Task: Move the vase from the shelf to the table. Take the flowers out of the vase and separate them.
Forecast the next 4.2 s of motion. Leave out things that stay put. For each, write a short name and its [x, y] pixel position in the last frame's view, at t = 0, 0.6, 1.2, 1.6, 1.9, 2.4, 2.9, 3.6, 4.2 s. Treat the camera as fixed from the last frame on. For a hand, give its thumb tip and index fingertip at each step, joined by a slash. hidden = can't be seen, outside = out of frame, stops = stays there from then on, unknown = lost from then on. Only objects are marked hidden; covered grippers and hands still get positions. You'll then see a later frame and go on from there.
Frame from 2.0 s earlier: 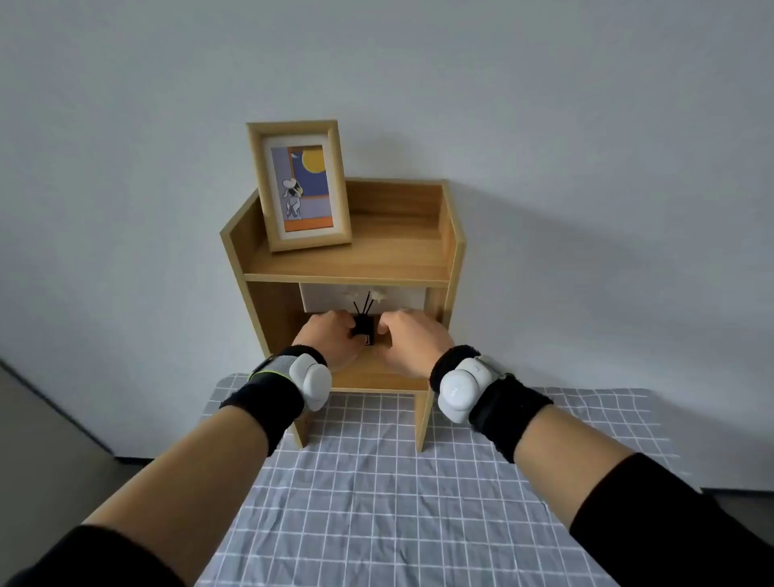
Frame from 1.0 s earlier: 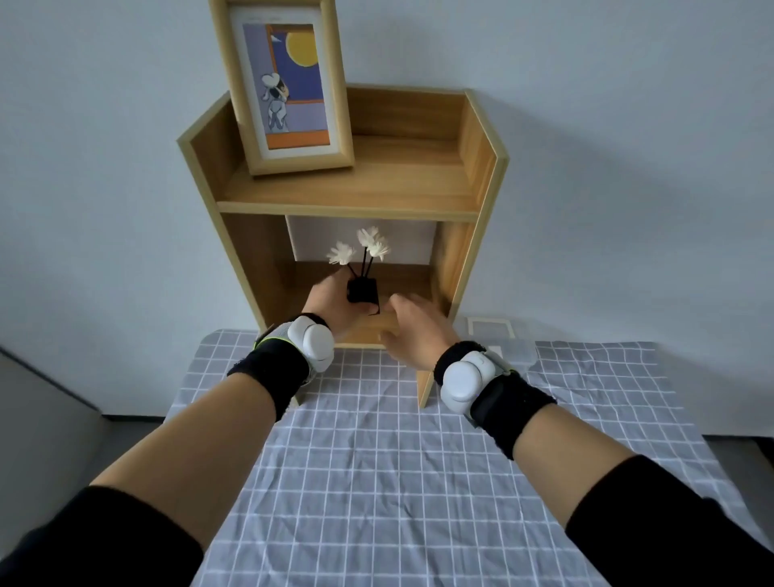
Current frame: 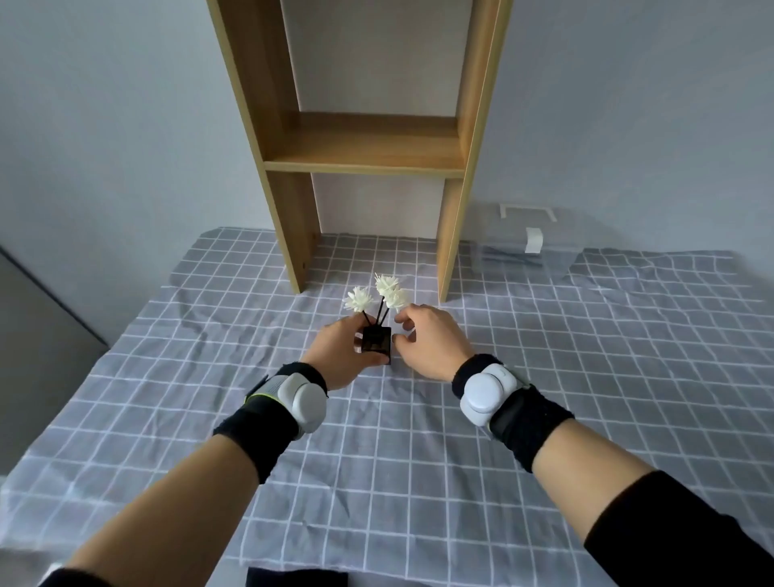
small black square vase: [376, 341] [365, 378] [346, 375] [312, 378] [307, 382] stops
bunch of black reed stems: [380, 315] [367, 357] [392, 350] [406, 418] [407, 429] [409, 452] [408, 457] [409, 476] [412, 517]
white artificial flower: [386, 286] [379, 309] [415, 267] [405, 330] [403, 340] [398, 348] [390, 352] [384, 387] [384, 387]
white artificial flower: [358, 299] [356, 326] [396, 281] [393, 347] [391, 357] [385, 364] [356, 363] [340, 366] hidden
white artificial flower: [397, 299] [389, 326] [424, 285] [414, 337] [414, 346] [412, 355] [407, 356] [398, 361] [390, 377]
left hand: [388, 360]/[379, 333] [379, 379]/[377, 358] [356, 377]/[354, 345] [321, 377]/[316, 347] [320, 368]/[298, 335] [390, 366]/[387, 353] [356, 364]/[359, 369] [337, 370]/[336, 354] [404, 379]/[395, 366]
right hand: [399, 335]/[396, 320] [368, 352]/[388, 378] [394, 313]/[401, 333] [402, 375]/[400, 392] [400, 385]/[399, 388] [392, 393]/[394, 400] [391, 393]/[398, 400] [386, 405]/[399, 398] [388, 421]/[397, 414]

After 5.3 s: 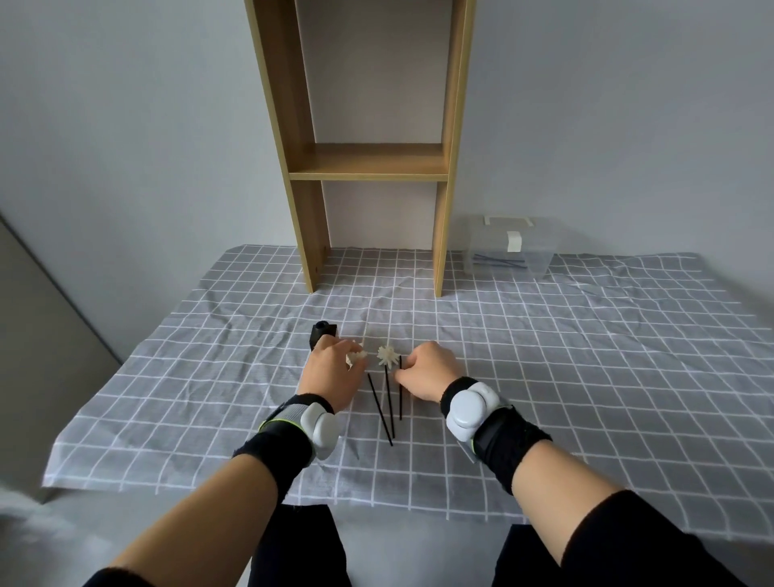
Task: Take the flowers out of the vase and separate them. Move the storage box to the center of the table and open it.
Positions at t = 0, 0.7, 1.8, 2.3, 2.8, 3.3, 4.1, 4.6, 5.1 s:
clear plastic storage box: [509, 246] [509, 246] [509, 246] [509, 246] [510, 243] [513, 272] [488, 319] [485, 314] [476, 312]
white artificial flower: [387, 355] [357, 353] hidden hidden hidden hidden hidden hidden [372, 369]
left hand: [360, 357]/[360, 351] [346, 364]/[347, 345] [470, 324]/[463, 324] [492, 265]/[489, 236] [492, 251]/[486, 224] [493, 281]/[486, 250] [478, 348]/[458, 298] [476, 346]/[469, 292] [477, 349]/[432, 272]
right hand: [402, 377]/[410, 387] [364, 368]/[360, 352] [500, 344]/[495, 343] [522, 276]/[539, 248] [514, 263]/[536, 226] [519, 298]/[548, 252] [503, 357]/[527, 302] [487, 339]/[483, 296] [500, 298]/[494, 301]

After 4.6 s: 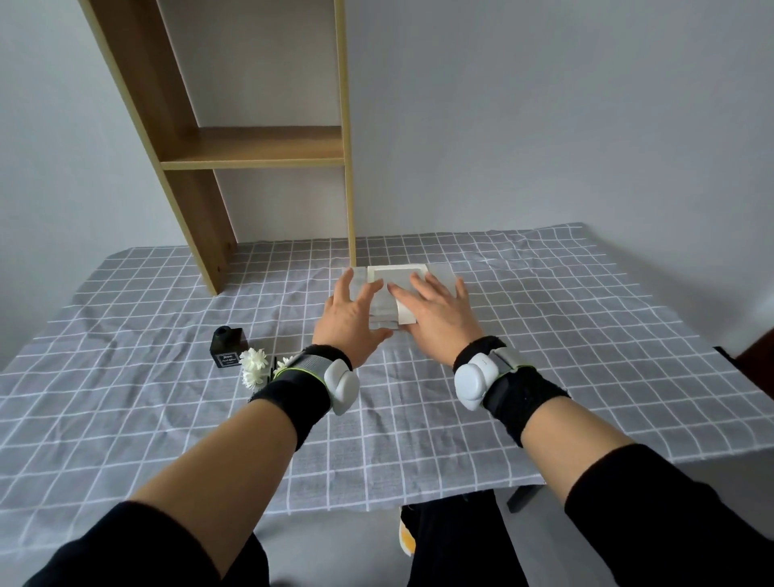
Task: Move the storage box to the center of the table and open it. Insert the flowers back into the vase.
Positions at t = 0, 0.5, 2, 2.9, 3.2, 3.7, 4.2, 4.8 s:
white artificial flower: hidden [285, 370] [285, 370] [285, 370] [285, 370] [285, 370] [285, 370] [303, 359]
black reed stick: hidden hidden [393, 312] [379, 309] [381, 293] [394, 336] [391, 353] [354, 364]
black reed stick: hidden hidden hidden [377, 307] [378, 293] [392, 339] [390, 359] [417, 363]
black reed stick: hidden hidden hidden [375, 303] [377, 288] [391, 334] [389, 355] [413, 361]
left hand: [389, 333]/[377, 279] [389, 336]/[335, 262] [392, 327]/[368, 267] [387, 337]/[360, 264] [385, 340]/[358, 263] [376, 360]/[332, 284] [279, 355]/[270, 346] [305, 358]/[301, 359]
right hand: [399, 324]/[392, 282] [405, 283]/[401, 286] [399, 304]/[397, 294] [398, 302]/[395, 309] [401, 303]/[402, 300] [416, 346]/[414, 341] [431, 349]/[422, 355] [369, 377]/[365, 375]

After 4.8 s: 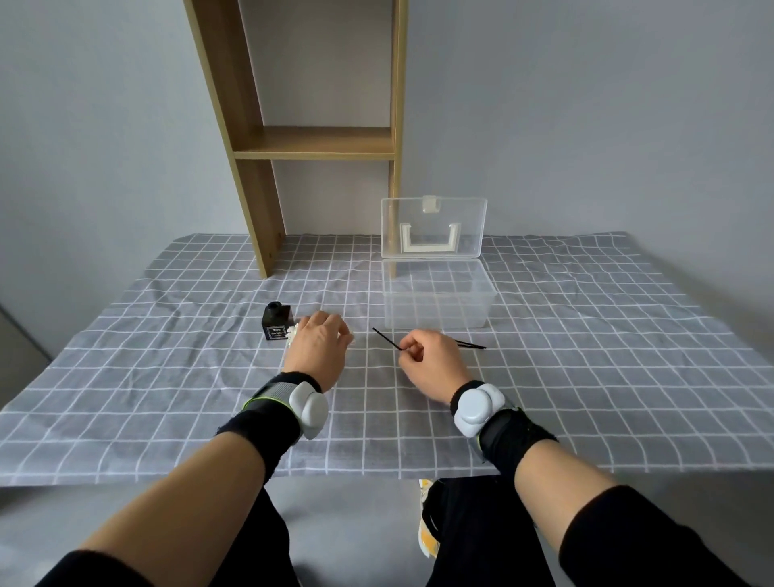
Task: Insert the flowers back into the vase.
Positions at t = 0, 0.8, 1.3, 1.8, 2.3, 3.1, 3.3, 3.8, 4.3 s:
white artificial flower: [345, 338] [364, 327] [366, 327] [370, 328] [371, 327] [372, 319] [363, 313] [314, 238] [288, 228]
black reed stick: [393, 343] [392, 342] [391, 346] [391, 343] [390, 342] [393, 337] [386, 329] [319, 284] [279, 269]
left hand: [348, 333]/[343, 334] [353, 323]/[361, 323] [357, 323]/[363, 324] [368, 321]/[369, 322] [372, 324]/[372, 325] [356, 310]/[367, 326] [344, 307]/[358, 321] [288, 302]/[270, 291] [290, 316]/[271, 306]
right hand: [406, 356]/[402, 355] [400, 353]/[399, 356] [400, 356]/[398, 359] [397, 349]/[398, 357] [398, 343]/[403, 363] [400, 346]/[397, 356] [393, 339]/[391, 344] [315, 283]/[318, 286] [280, 271]/[278, 273]

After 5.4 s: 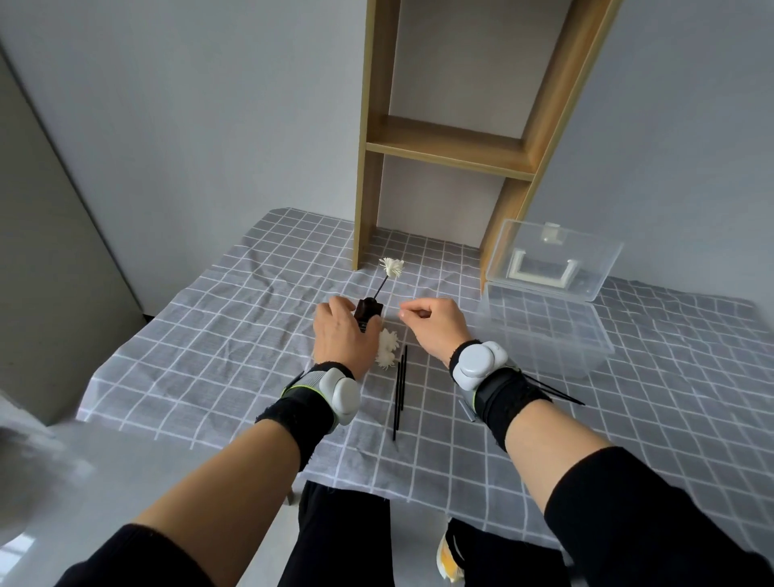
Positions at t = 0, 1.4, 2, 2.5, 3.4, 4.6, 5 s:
white artificial flower: [385, 357] [459, 353] [473, 361] [475, 363] [481, 367] [467, 329] [377, 279]
black reed stick: [556, 393] [526, 383] [512, 382] [509, 383] [506, 387] [483, 361] [406, 315]
left hand: [378, 319]/[351, 310] [472, 357]/[466, 349] [468, 359]/[479, 357] [470, 362]/[483, 358] [485, 368]/[486, 366] [479, 368]/[481, 368] [400, 314]/[399, 316]
right hand: [402, 311]/[400, 308] [537, 383]/[534, 388] [513, 388]/[510, 388] [510, 390]/[508, 389] [511, 391]/[511, 399] [490, 377]/[484, 368] [423, 336]/[424, 324]

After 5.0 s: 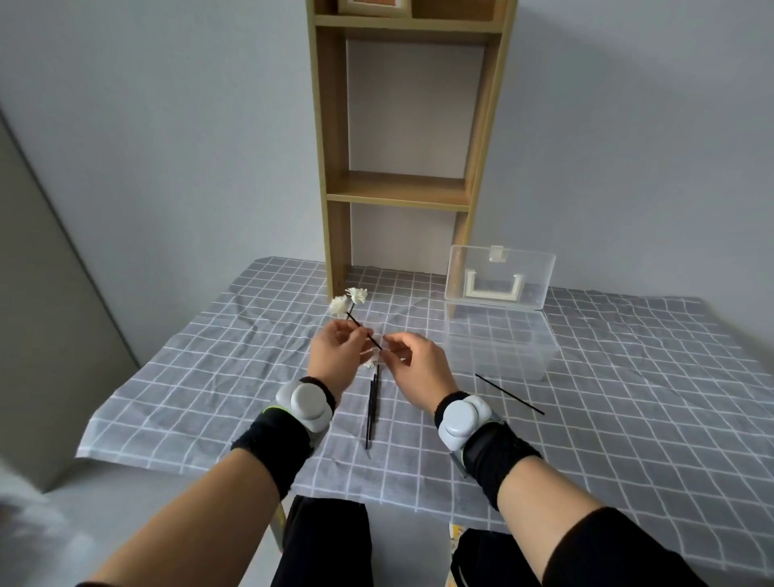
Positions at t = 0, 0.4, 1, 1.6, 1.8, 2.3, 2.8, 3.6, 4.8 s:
white artificial flower: [340, 305] [317, 268] [319, 270] [325, 295] stops
white artificial flower: [371, 359] [371, 359] [371, 359] [371, 359] [371, 359] [403, 361] [437, 362] stops
black reed stick: [366, 333] [328, 301] [331, 301] [334, 314] stops
black reed stick: [510, 395] [510, 395] [510, 395] [510, 395] [510, 395] [510, 395] [495, 386] [462, 381] [461, 389]
left hand: [362, 333]/[361, 334] [323, 293]/[323, 294] [326, 294]/[326, 296] [343, 327]/[333, 330] [363, 349]/[355, 344] [371, 350]/[370, 350] [431, 363]/[430, 366] [426, 368]/[429, 370] [443, 372]/[438, 364]
right hand: [383, 350]/[385, 340] [384, 353]/[385, 348] [391, 363]/[391, 356] [398, 365]/[397, 356] [401, 368]/[399, 359] [451, 381]/[451, 379] [509, 390]/[510, 397] [477, 388]/[478, 395] [471, 393]/[474, 401]

